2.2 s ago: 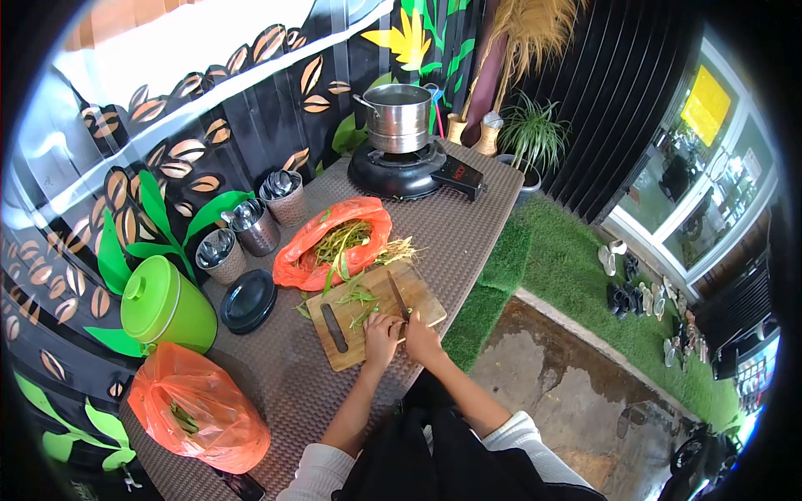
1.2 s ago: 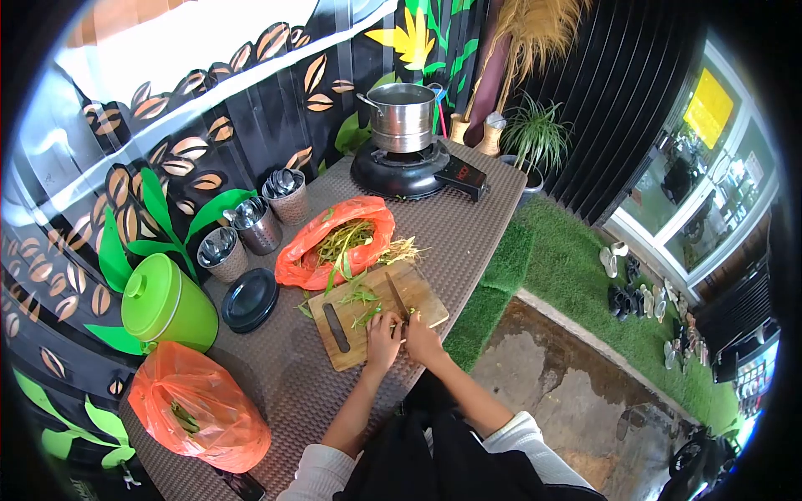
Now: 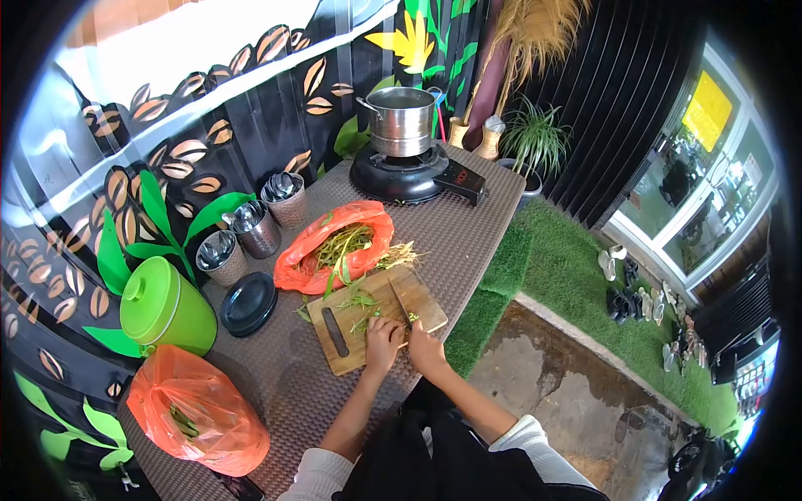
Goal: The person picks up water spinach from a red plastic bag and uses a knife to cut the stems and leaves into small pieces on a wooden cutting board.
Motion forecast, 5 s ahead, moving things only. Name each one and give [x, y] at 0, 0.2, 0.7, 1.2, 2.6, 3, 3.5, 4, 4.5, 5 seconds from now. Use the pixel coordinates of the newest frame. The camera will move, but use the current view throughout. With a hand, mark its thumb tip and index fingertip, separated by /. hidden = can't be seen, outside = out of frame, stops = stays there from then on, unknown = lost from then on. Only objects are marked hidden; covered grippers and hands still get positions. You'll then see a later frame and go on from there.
water spinach stem: [393, 332] [398, 327] [401, 329] [396, 329] [395, 326] [396, 326] [398, 329] [378, 323] hidden hidden
left hand: [400, 325]/[400, 324] [400, 325]/[400, 324] [400, 326]/[400, 323] [399, 325]/[399, 324] [400, 326]/[394, 324] [399, 327]/[393, 325] [399, 325]/[394, 326] [386, 316]/[384, 313] [356, 330]/[352, 322] [363, 329]/[360, 322]

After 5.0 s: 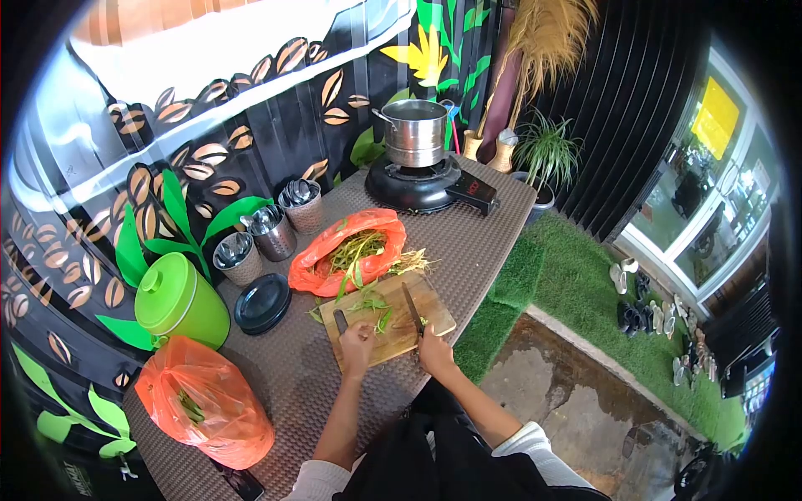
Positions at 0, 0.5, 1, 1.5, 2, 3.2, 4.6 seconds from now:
left hand: [373, 330]/[371, 324] [381, 329]/[380, 323] [408, 328]/[407, 325] stops

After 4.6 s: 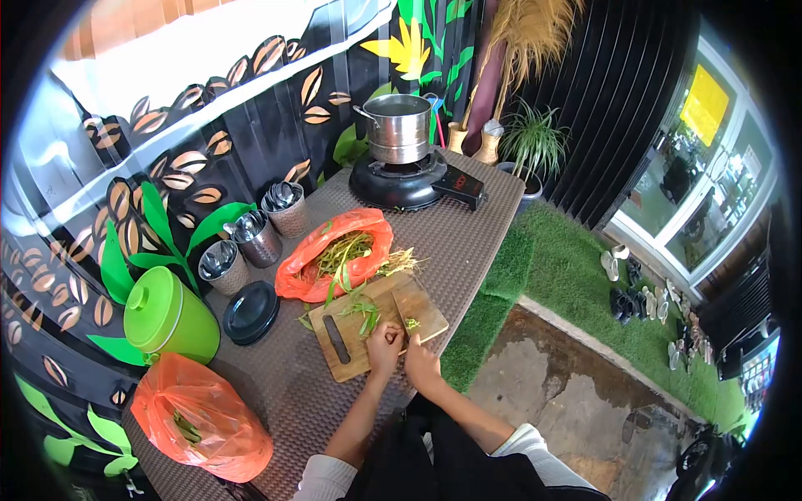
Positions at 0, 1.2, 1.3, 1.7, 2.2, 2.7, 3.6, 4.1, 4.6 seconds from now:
leafy water spinach sprig: [371, 322] [372, 323] [372, 323] [372, 323] [375, 324] [376, 319] [391, 335] stops
left hand: [400, 329]/[397, 325] [360, 331]/[360, 325] [365, 331]/[364, 325] [372, 338]/[371, 330] [371, 314]/[369, 311] [375, 317]/[373, 316] [397, 333]/[395, 329] stops

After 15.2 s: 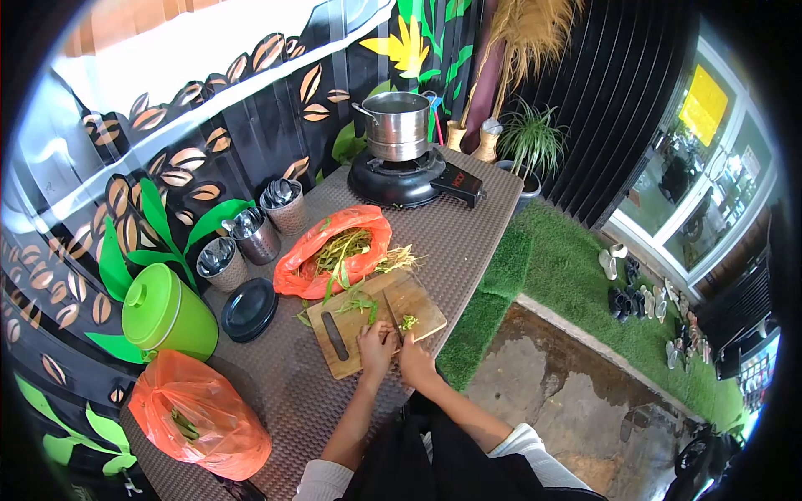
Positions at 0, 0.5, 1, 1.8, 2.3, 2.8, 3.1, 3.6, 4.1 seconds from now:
water spinach piece: [372, 312] [372, 312] [372, 312] [372, 312] [372, 313] [382, 325] [389, 326] [390, 328] [391, 333]
left hand: [392, 329]/[390, 324] [397, 326]/[395, 322] [396, 329]/[394, 321] [395, 329]/[392, 325] [369, 322]/[373, 316] [388, 326]/[386, 324] [389, 321]/[390, 316] [400, 325]/[396, 325] [399, 326]/[394, 325]

